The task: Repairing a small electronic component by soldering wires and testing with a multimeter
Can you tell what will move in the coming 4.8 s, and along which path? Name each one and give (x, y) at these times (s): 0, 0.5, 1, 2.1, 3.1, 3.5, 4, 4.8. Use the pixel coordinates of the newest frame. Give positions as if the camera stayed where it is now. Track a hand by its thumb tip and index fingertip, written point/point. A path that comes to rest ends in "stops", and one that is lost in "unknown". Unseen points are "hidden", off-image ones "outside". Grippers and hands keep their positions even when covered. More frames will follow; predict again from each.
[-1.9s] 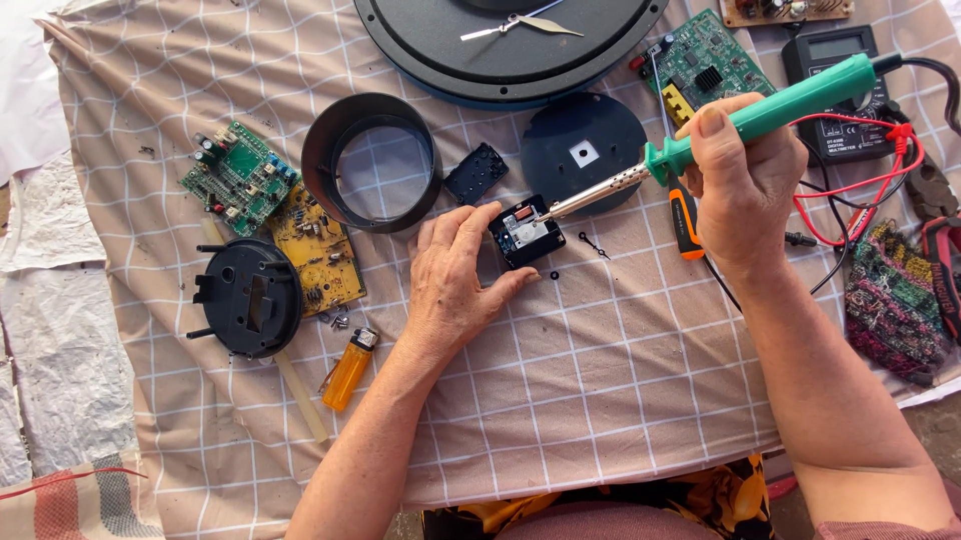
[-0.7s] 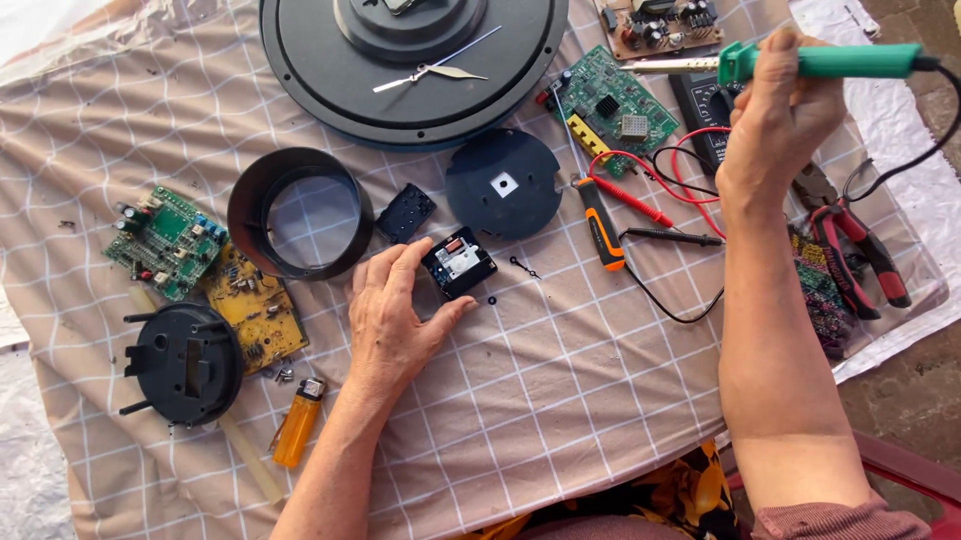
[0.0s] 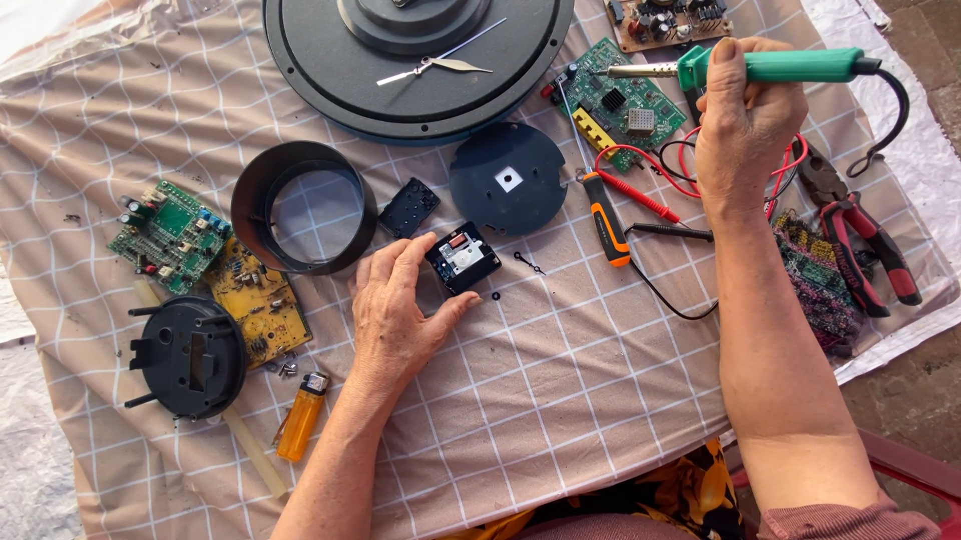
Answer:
green-handled soldering iron: (748, 67) (722, 76) (723, 76) (665, 159) (607, 213) stops
right hand: (730, 41)/(722, 67) (704, 54)/(695, 74) (706, 54)/(697, 71) (641, 146)/(625, 168) (569, 211)/(563, 218) (570, 210)/(567, 215) (563, 210)/(561, 217) (562, 216)/(560, 211)

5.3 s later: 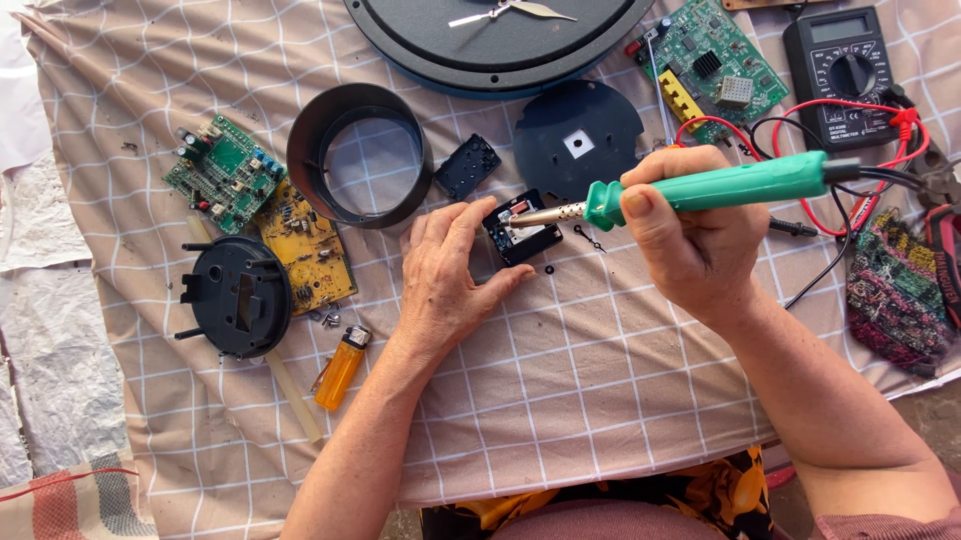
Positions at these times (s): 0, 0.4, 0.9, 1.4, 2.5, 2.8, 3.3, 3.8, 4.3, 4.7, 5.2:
green-handled soldering iron: (682, 193) (744, 156) (723, 160) (730, 151) outside outside (953, 27) (917, 33) (897, 47) (890, 49) (813, 94)
right hand: (638, 189)/(634, 182) (714, 144)/(692, 150) (693, 144)/(679, 150) (700, 136)/(687, 145) outside/(936, 47) outside/(926, 57) outside/(918, 55) outside/(897, 51) (853, 15)/(860, 33) (814, 25)/(859, 31) (780, 59)/(771, 89)

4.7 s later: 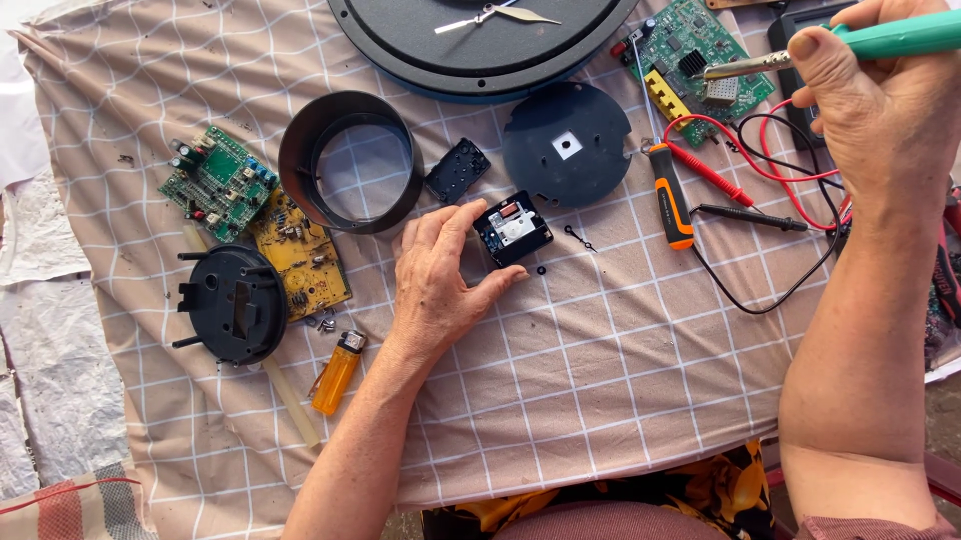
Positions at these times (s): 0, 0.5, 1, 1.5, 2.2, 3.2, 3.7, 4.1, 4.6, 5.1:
green-handled soldering iron: (871, 44) (792, 91) (713, 116) (699, 122) (710, 121) (696, 130) (684, 148) (704, 148) (665, 165) (757, 110)
right hand: (795, 23)/(840, 27) (758, 57)/(752, 86) (664, 103)/(666, 124) (651, 110)/(654, 131) (658, 107)/(662, 125) (645, 121)/(652, 136) (630, 145)/(635, 159) (647, 145)/(651, 160) (595, 176)/(606, 182) (698, 102)/(699, 126)

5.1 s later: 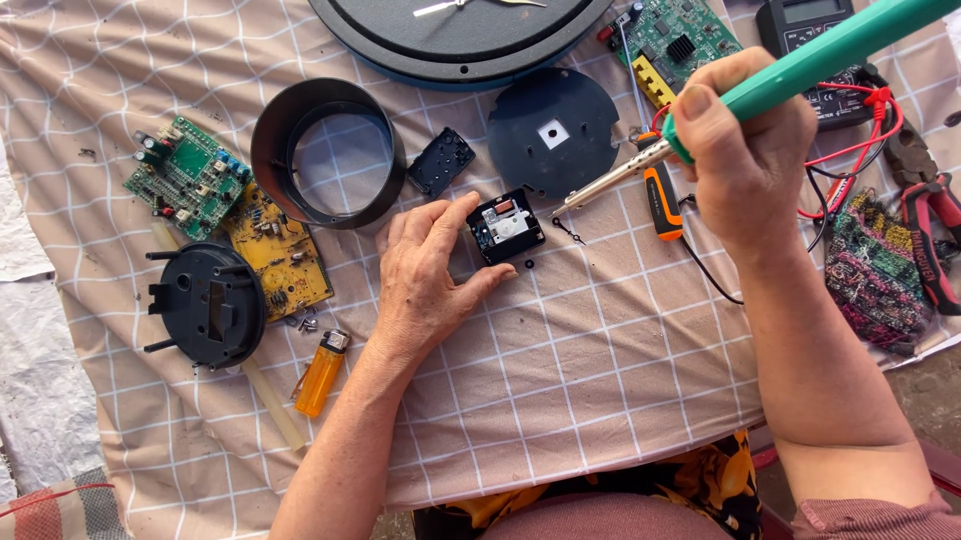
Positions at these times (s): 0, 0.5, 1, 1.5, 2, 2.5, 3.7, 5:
green-handled soldering iron: (751, 96) (711, 107) (906, 38) (905, 8) (883, 17) (766, 95) (683, 148) (697, 115)
right hand: (691, 88)/(691, 113) (649, 109)/(653, 125) outside/(850, 47) outside/(853, 22) outside/(837, 27) (709, 81)/(696, 111) (614, 149)/(622, 165) (633, 112)/(642, 131)

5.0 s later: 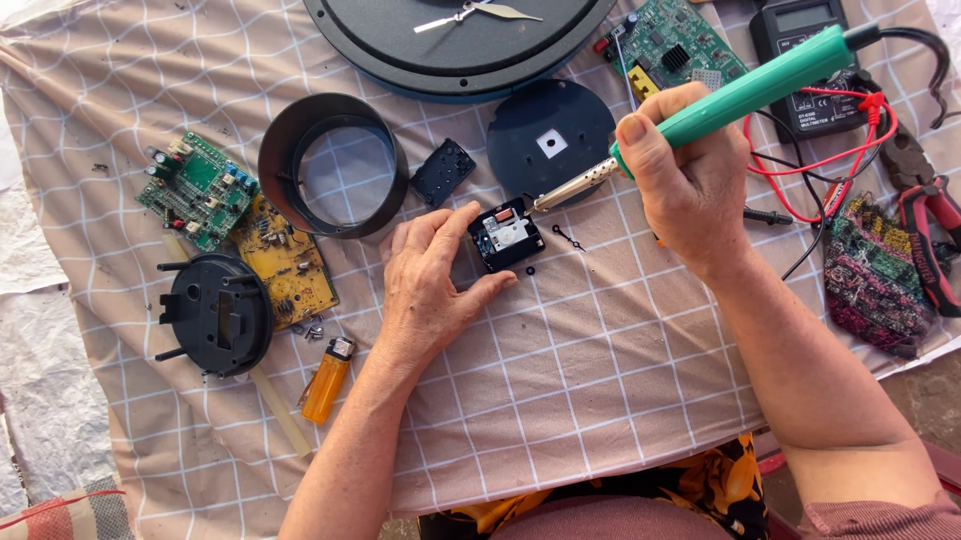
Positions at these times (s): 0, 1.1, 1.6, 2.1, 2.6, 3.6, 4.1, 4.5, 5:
green-handled soldering iron: (691, 123) (685, 134) (669, 148) (659, 151) (665, 145) (897, 31) (900, 12) (872, 22) (852, 29)
right hand: (628, 121)/(637, 139) (626, 131)/(632, 148) (612, 144)/(617, 158) (602, 148)/(609, 165) (606, 143)/(614, 158) outside/(830, 49) outside/(844, 26) outside/(815, 50) outside/(829, 49)

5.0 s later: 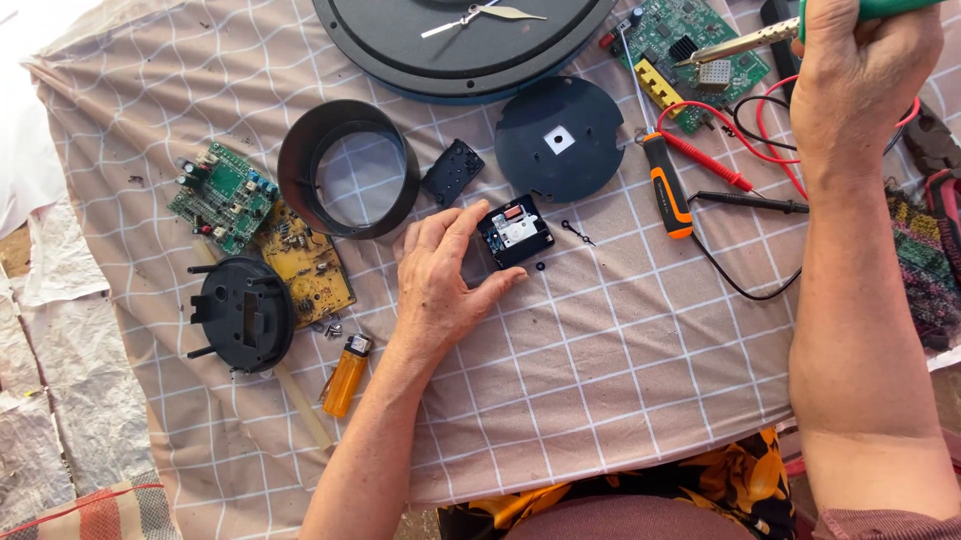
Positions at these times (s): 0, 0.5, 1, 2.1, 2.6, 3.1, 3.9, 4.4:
green-handled soldering iron: (863, 8) (885, 29) (697, 113) (674, 122) (695, 116) (683, 119) (713, 100) (711, 106)
left hand: (522, 273)/(485, 205) (521, 271)/(485, 205) (518, 270)/(483, 204) (517, 270)/(483, 204) (518, 270)/(483, 203) (520, 272)/(478, 199) (448, 335)/(444, 327) unknown
right hand: outside/(840, 29) outside/(850, 60) (635, 112)/(641, 133) (607, 130)/(624, 153) (639, 113)/(647, 130) (626, 116)/(638, 132) (651, 97)/(657, 119) (647, 105)/(653, 124)

